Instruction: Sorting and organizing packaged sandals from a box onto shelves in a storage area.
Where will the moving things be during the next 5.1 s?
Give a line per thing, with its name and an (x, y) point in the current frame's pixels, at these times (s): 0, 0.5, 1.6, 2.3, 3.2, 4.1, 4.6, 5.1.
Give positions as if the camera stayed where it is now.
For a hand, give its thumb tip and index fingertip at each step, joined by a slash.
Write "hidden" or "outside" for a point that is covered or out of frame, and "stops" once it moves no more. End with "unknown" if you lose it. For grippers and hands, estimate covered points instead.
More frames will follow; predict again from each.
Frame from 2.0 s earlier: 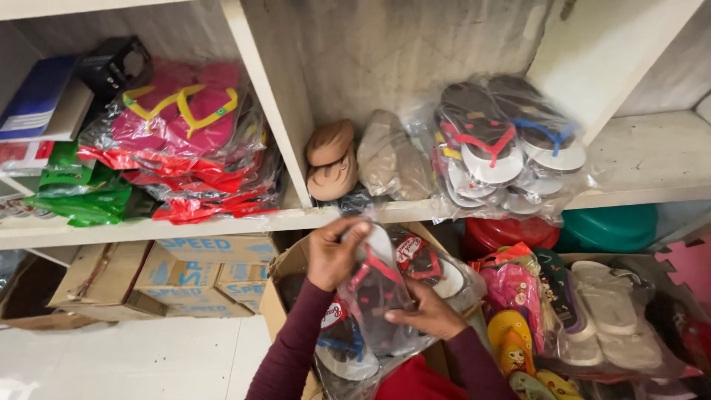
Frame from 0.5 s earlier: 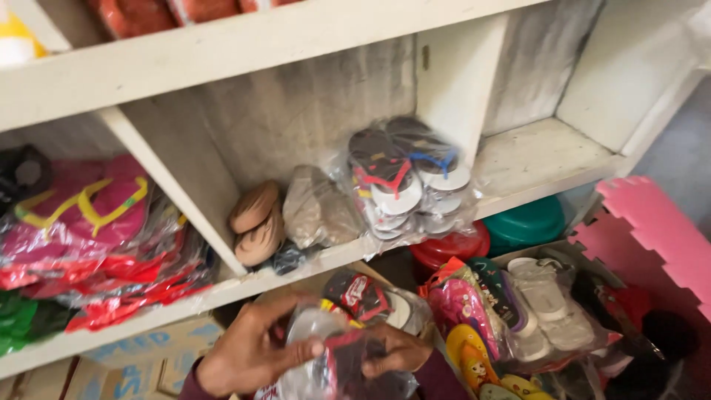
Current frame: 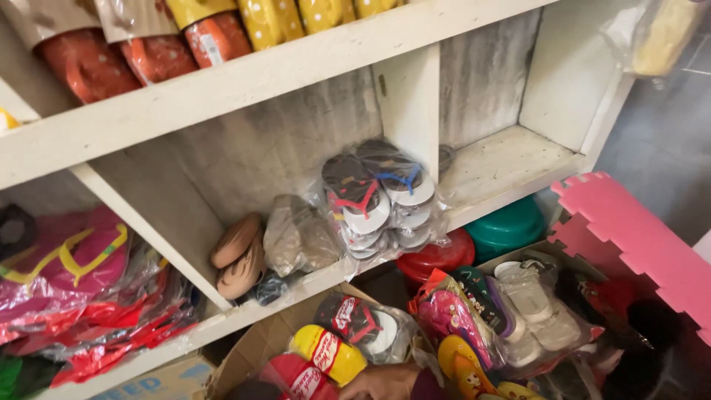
bagged dark sandals with red straps: (338, 383) (355, 369) (349, 213) stops
bagged dark sandals with blue straps: outside outside outside outside (254, 375) outside outside (290, 391)

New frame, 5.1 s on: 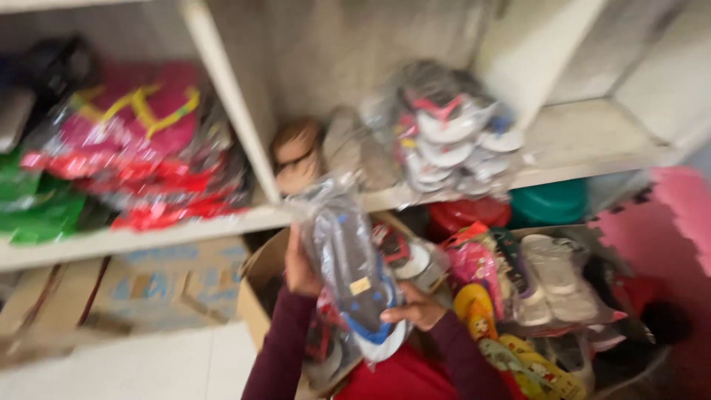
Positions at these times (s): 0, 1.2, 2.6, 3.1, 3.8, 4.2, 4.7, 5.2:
bagged dark sandals with blue straps: (349, 267) (458, 69) (447, 96) stops
bagged dark sandals with red straps: (405, 251) (405, 251) (405, 251) (405, 251) (385, 246) (381, 246) (341, 260) (359, 269)
left hand: (293, 220)/(330, 209) (442, 34)/(427, 41) (341, 261)/(350, 256) (322, 280)/(307, 267) (405, 271)/(398, 257) (369, 264)/(372, 248) (302, 240)/(316, 227) (332, 236)/(351, 230)
right hand: (386, 315)/(372, 287) (408, 264)/(393, 255) (407, 260)/(397, 257) (403, 264)/(397, 259) (433, 255)/(435, 248) (422, 250)/(420, 244) (390, 293)/(379, 272) (384, 317)/(370, 284)

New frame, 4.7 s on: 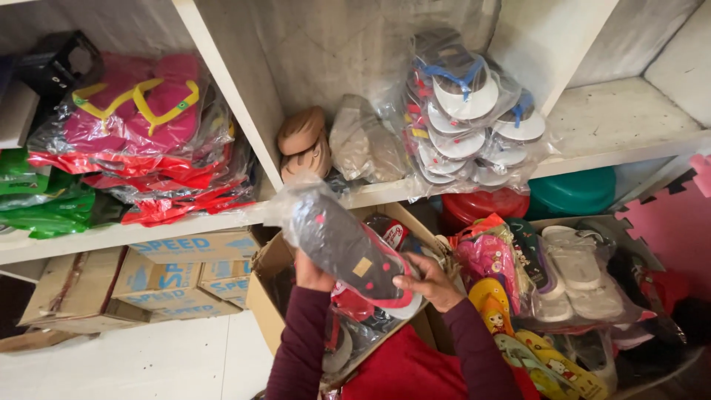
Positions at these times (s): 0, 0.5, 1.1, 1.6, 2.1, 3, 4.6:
bagged dark sandals with red straps: (350, 247) (368, 256) (368, 256) (371, 258) (372, 259) (382, 234) (507, 95)
left hand: (311, 226)/(324, 213) (342, 222)/(360, 216) (342, 222)/(362, 219) (347, 223)/(367, 220) (347, 224)/(368, 221) (392, 260)/(382, 240) (497, 24)/(475, 24)
right hand: (398, 281)/(388, 259) (391, 304)/(378, 272) (404, 301)/(380, 269) (405, 299)/(381, 261) (406, 302)/(382, 263) (411, 246)/(397, 234) (392, 267)/(375, 256)

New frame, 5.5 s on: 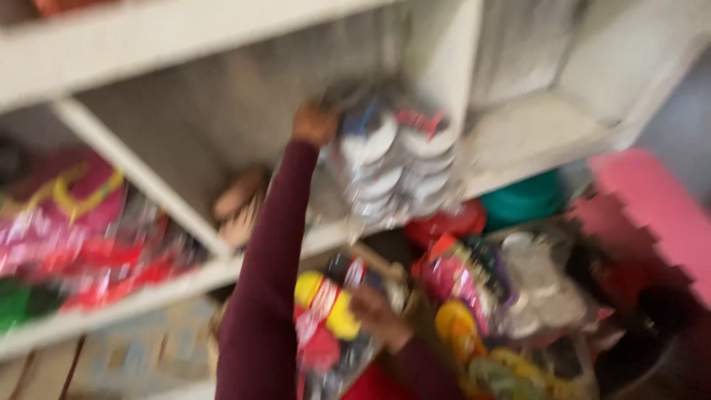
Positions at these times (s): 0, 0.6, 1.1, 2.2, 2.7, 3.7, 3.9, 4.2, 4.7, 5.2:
bagged dark sandals with blue straps: (362, 124) (322, 136) stops
bagged dark sandals with blue straps: (358, 276) (358, 276) (358, 276) (285, 309) (287, 328) (313, 296) (316, 287) (298, 260) (387, 107) (400, 89)
left hand: (338, 113)/(335, 111) (335, 328)/(339, 312) (345, 332)/(336, 311) (239, 293)/(258, 275) (250, 285)/(271, 276) (285, 308)/(308, 290) (327, 325)/(303, 295) (294, 300)/(284, 268) (375, 100)/(366, 86) (387, 78)/(369, 57)
right hand: (358, 321)/(351, 293) (384, 281)/(382, 273) (387, 282)/(387, 275) (351, 302)/(352, 285) (330, 350)/(322, 333) (331, 315)/(324, 296) (340, 306)/(331, 291) (371, 286)/(344, 278) (351, 291)/(337, 287) (393, 268)/(387, 265)

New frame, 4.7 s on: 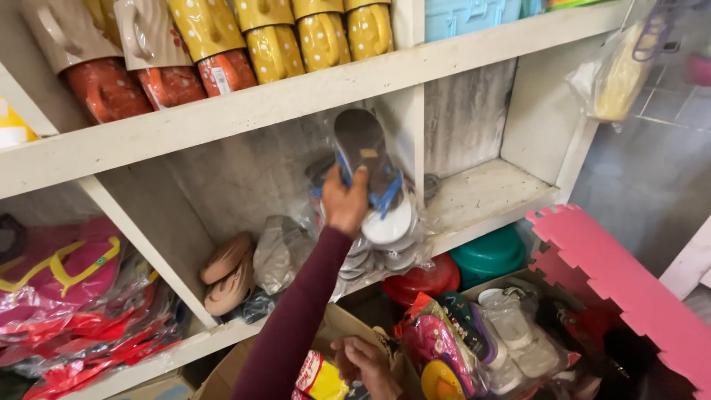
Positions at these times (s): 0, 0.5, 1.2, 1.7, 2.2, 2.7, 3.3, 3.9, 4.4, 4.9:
bagged dark sandals with blue straps: (322, 183) (322, 183) (322, 183) (322, 183) (322, 183) (322, 183) (329, 186) (340, 191) (336, 192) (333, 200)
bagged dark sandals with blue straps: (372, 172) (381, 158) (407, 303) (340, 311) (351, 226) (371, 169) (380, 164) (379, 171) (377, 182) (377, 182)
left hand: (361, 168)/(353, 158) (370, 151)/(353, 135) (368, 335)/(367, 294) (347, 340)/(317, 291) (338, 219)/(338, 206) (377, 167)/(367, 160) (326, 170)/(296, 155) (330, 180)/(319, 183) (318, 196)/(299, 190) (299, 380)/(303, 372)
right hand: (352, 346)/(338, 345) (390, 318)/(384, 316) (468, 239)/(437, 217) (345, 220)/(388, 181) (389, 270)/(389, 244) (406, 177)/(399, 181) (413, 166)/(406, 171) (409, 170)/(406, 170) (428, 190)/(430, 184) (352, 359)/(349, 348)

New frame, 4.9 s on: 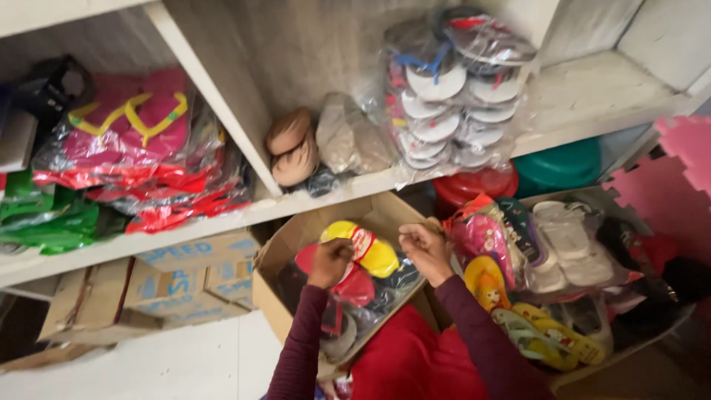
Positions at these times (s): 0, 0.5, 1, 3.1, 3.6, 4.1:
bagged dark sandals with red straps: (331, 320) (331, 320) (289, 296) hidden hidden (403, 292)
left hand: (349, 251)/(353, 244) (342, 309)/(334, 302) (342, 313)/(337, 299) unknown
right hand: (404, 240)/(402, 230) (389, 257)/(387, 249) (373, 268)/(375, 261) unknown

